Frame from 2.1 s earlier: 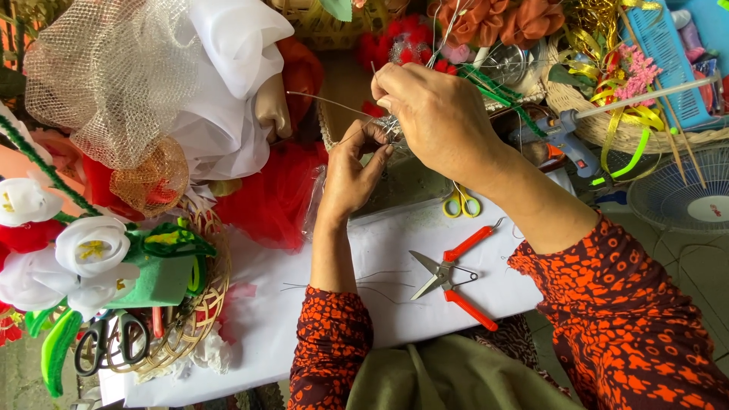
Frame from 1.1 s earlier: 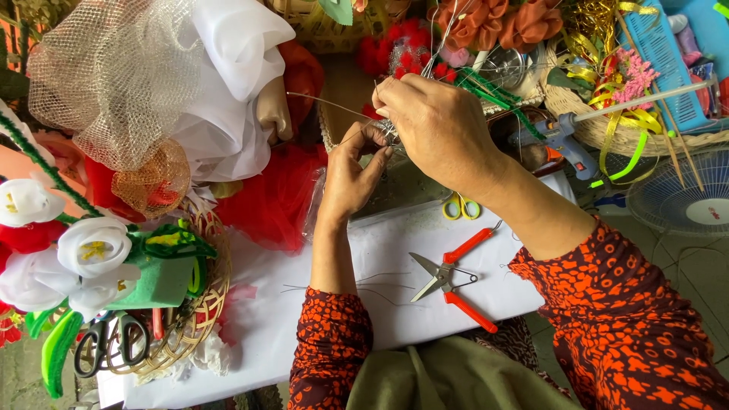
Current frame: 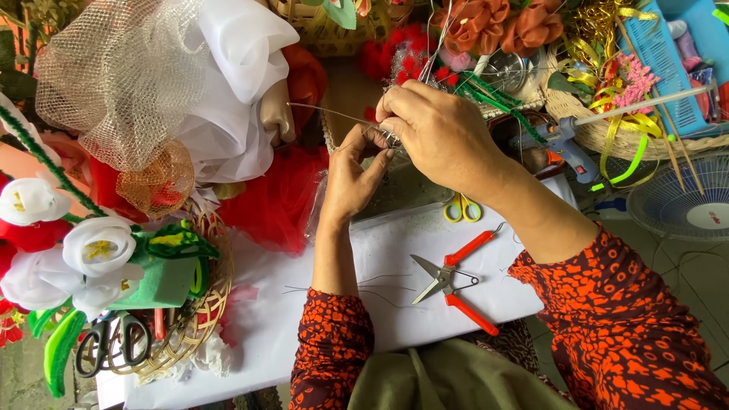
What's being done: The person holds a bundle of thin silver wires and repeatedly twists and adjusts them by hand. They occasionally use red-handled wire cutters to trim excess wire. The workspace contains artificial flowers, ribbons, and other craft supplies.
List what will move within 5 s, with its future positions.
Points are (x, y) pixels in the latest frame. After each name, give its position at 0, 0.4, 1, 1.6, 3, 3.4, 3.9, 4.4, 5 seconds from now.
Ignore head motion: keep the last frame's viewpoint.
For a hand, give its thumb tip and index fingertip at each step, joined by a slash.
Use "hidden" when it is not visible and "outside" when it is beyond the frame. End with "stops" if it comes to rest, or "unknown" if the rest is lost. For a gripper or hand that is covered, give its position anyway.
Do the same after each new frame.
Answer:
left hand: (391, 151)/(384, 147) (389, 149)/(385, 149) (388, 151)/(382, 150) (388, 151)/(378, 156) (390, 158)/(383, 144) (390, 159)/(385, 149) (393, 158)/(394, 139) (393, 157)/(388, 162) (393, 155)/(398, 150)
right hand: (385, 118)/(386, 114) (385, 107)/(388, 116) (387, 95)/(399, 106) (381, 95)/(390, 108) (387, 99)/(393, 95) (375, 103)/(378, 95) (381, 99)/(389, 95) (373, 100)/(378, 93) (371, 97)/(382, 92)

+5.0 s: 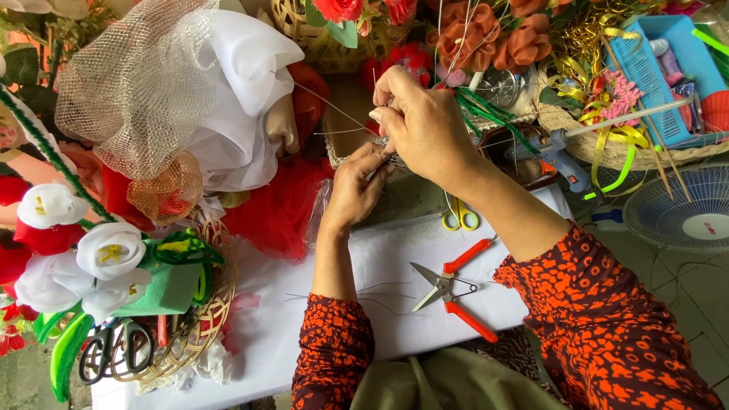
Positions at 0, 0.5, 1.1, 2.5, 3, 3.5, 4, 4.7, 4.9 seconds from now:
left hand: (393, 165)/(397, 161) (393, 166)/(389, 170) (393, 164)/(392, 168) (393, 167)/(393, 174) (391, 167)/(395, 157) (405, 181)/(404, 150) (378, 191)/(376, 144) (390, 222)/(376, 195) (391, 223)/(377, 199)
right hand: (372, 111)/(382, 106) (375, 103)/(384, 103) (369, 109)/(377, 102) (372, 92)/(374, 108) (418, 115)/(415, 97) (435, 262)/(430, 255) (449, 257)/(445, 250) (453, 236)/(461, 207) (445, 236)/(452, 208)

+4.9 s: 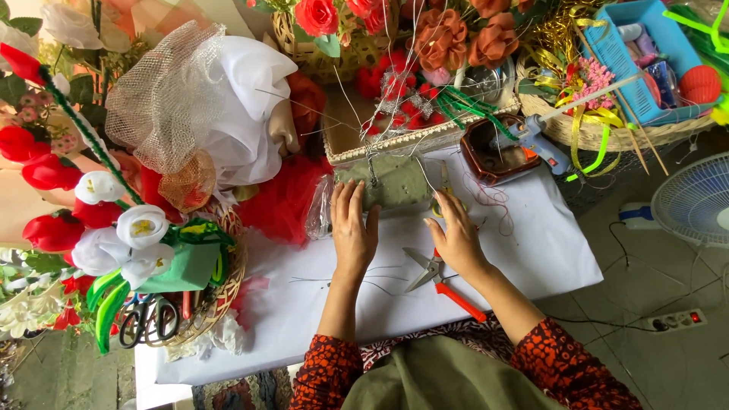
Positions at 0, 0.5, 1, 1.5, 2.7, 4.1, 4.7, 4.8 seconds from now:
left hand: (378, 206)/(362, 183) (374, 204)/(358, 178) (372, 155)/(357, 133) (370, 146)/(373, 143) (364, 147)/(370, 146) stops
right hand: (430, 218)/(435, 191) (433, 220)/(437, 197) (435, 220)/(437, 201) (459, 206)/(456, 190) (467, 179)/(465, 172) (403, 113)/(389, 105) (425, 100)/(405, 95) (436, 91)/(417, 85)

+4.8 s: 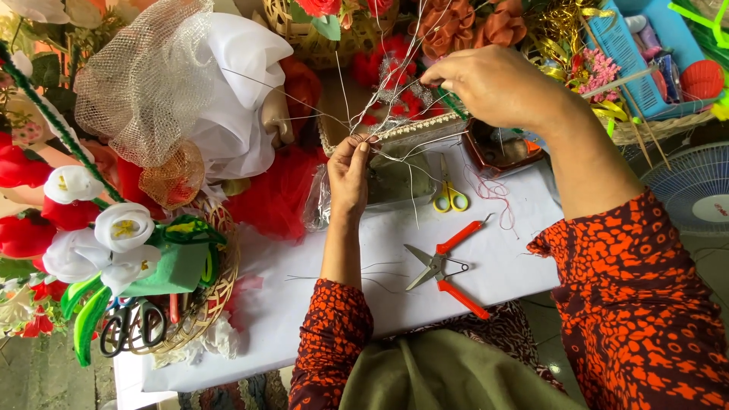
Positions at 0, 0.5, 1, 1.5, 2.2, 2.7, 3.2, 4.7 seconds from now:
right hand: (447, 82)/(425, 75) (449, 94)/(434, 64) (449, 87)/(436, 68) (423, 94)/(410, 81) (410, 100)/(392, 63) (407, 98)/(387, 57) (413, 98)/(396, 60) (475, 78)/(459, 59)

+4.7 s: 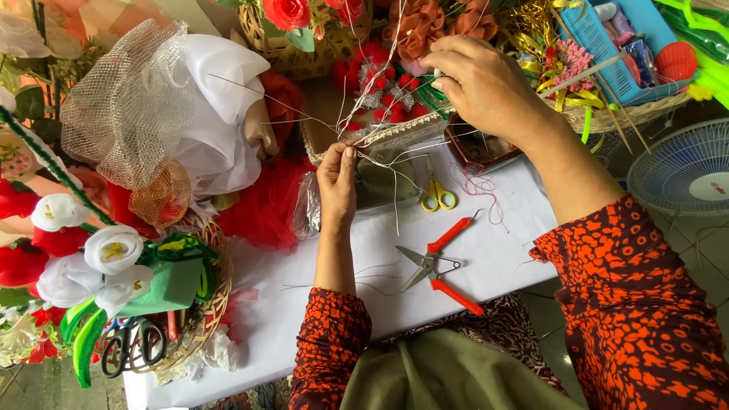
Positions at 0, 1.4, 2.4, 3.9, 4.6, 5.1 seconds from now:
short thin wire strand: (363, 270) (363, 270) (363, 270) (363, 270) (356, 285) (357, 280)
left hand: (351, 150)/(356, 153) (350, 133)/(361, 124) (355, 139)/(348, 116) (340, 290)/(338, 279) (339, 285)/(336, 286) (329, 291)/(330, 282)
right hand: (444, 77)/(427, 59) (450, 72)/(434, 50) (479, 201)/(466, 189) (435, 279)/(440, 242) (375, 283)/(377, 282) (380, 274)/(380, 280)

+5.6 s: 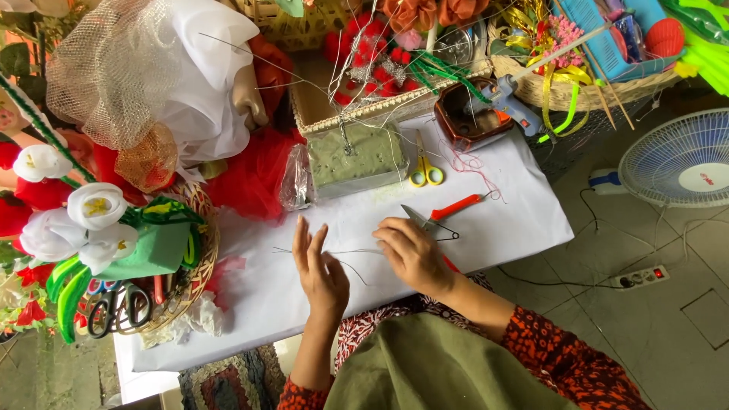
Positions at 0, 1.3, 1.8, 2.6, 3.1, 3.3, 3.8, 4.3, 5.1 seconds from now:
left hand: (320, 252)/(324, 227) (330, 111)/(343, 116) (331, 114)/(340, 117) (334, 115)/(342, 118) (338, 116)/(347, 120) (332, 112)/(342, 115) (337, 113)/(348, 117) (334, 116)/(344, 118) (332, 114)/(341, 123)
right hand: (380, 238)/(374, 235) (414, 151)/(410, 132) (389, 115)/(383, 104) (409, 101)/(403, 90) (408, 69)/(412, 66) (404, 73)/(408, 70) (411, 76)/(401, 53) (431, 78)/(417, 83) (527, 48)/(485, 44)

